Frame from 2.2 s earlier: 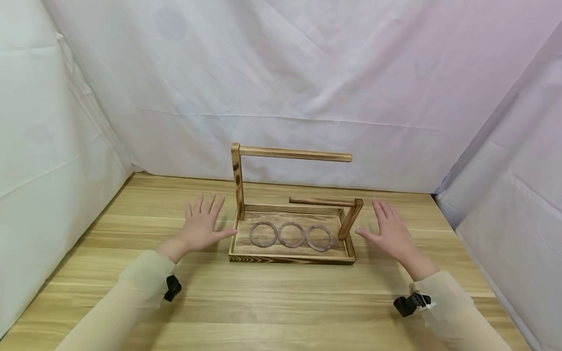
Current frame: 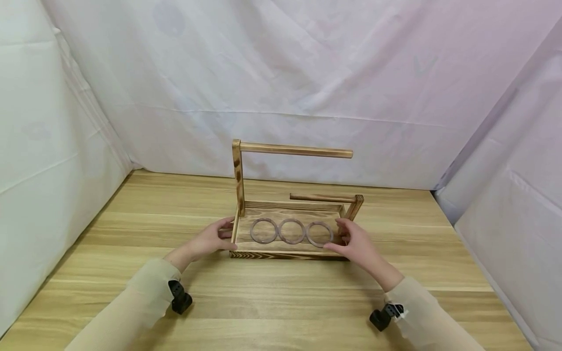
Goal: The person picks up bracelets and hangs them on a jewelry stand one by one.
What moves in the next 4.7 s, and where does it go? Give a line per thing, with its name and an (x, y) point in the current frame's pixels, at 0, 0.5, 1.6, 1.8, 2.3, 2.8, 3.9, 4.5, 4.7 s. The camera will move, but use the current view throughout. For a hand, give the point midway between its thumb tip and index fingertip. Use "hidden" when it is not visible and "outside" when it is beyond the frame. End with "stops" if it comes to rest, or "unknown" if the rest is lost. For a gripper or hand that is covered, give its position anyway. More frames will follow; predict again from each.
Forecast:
pale purple bangle bracelet: (320, 234) (320, 234) (320, 234) (320, 233) (320, 233) (321, 233) (324, 233) (328, 230) (330, 229)
right hand: (331, 234) (323, 232) (316, 230) (316, 231) (316, 233) (317, 231) (323, 228) (327, 225) (329, 224)

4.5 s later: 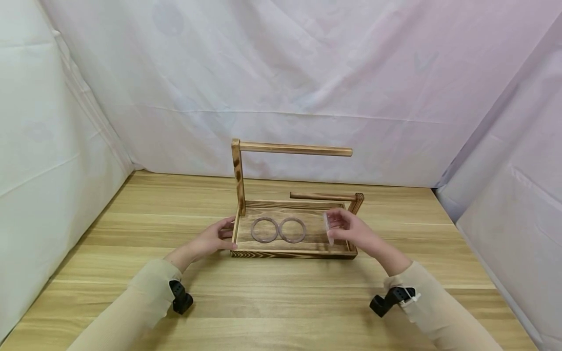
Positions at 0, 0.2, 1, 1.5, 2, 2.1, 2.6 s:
pale purple bangle bracelet: (328, 229) (330, 228) (336, 221) (342, 212) (350, 198) (352, 195) (358, 182)
right hand: (328, 224) (330, 223) (336, 215) (342, 207) (352, 192) (354, 188) (361, 178)

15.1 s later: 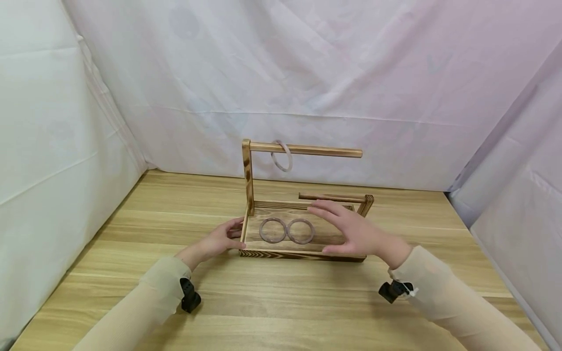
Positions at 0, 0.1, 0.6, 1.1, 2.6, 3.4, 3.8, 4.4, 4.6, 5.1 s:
right hand: (315, 232) (315, 234) (309, 234) (303, 232) (292, 231) (291, 232) (295, 231) (297, 233) (298, 234) (301, 234)

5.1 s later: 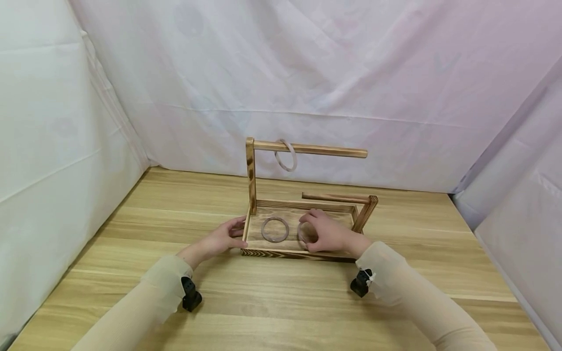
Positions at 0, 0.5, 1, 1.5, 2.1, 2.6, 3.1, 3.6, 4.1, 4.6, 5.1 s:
pale purple bangle bracelet: (309, 233) (311, 234) (314, 234) (318, 233) (325, 232) (328, 230) (332, 226) (338, 219) (343, 212) (349, 205) (358, 196)
right hand: (304, 234) (305, 234) (307, 236) (312, 236) (320, 233) (324, 230) (328, 225) (335, 215) (342, 207) (348, 199) (359, 189)

